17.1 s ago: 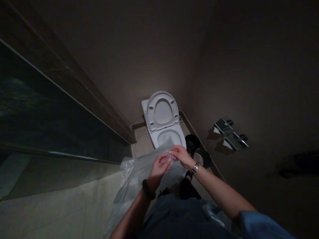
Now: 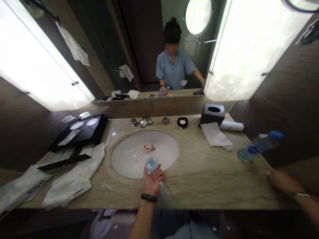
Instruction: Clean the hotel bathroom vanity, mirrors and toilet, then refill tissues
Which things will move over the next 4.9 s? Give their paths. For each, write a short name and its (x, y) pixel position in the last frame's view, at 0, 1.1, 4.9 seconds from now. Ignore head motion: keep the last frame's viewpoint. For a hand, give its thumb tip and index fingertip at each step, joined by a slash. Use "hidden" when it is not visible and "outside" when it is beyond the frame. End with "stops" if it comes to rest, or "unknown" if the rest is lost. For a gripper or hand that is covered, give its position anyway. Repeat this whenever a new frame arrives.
water bottle with blue cap: (258, 146) (255, 145) (137, 164)
water bottle with blue cap: (152, 165) (157, 153) (157, 153)
left hand: (148, 166)/(158, 166) (193, 214)/(181, 199) unknown
right hand: (261, 176)/(270, 176) (258, 136)/(267, 136) (173, 124)/(173, 122)

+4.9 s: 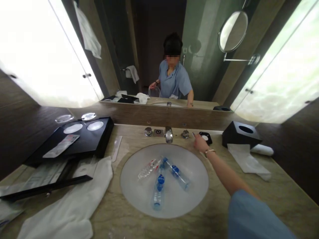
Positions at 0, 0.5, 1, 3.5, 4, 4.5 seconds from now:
black square soap dish: (205, 137) (204, 137) (165, 158) (166, 165) stops
white plastic comb: (116, 148) (116, 148) (116, 148) (116, 148) (117, 152) (33, 238)
right hand: (197, 139)/(196, 137) (201, 143)/(202, 143) (164, 165)/(165, 167) (149, 135)/(150, 131) (120, 151)/(117, 153) outside/(35, 237)

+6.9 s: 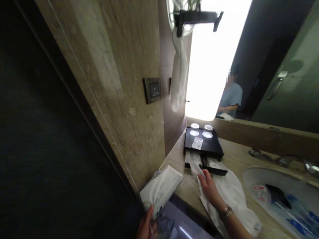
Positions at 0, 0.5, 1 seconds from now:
clear plastic trash bag: (167, 226) (164, 204) (161, 173)
flat white wrapper: (198, 174) (190, 87) (189, 93)
thin white cloth: (178, 74) (178, 74) (178, 92)
right hand: (197, 172)/(196, 172) (185, 78)/(197, 66) (183, 72)/(181, 79)

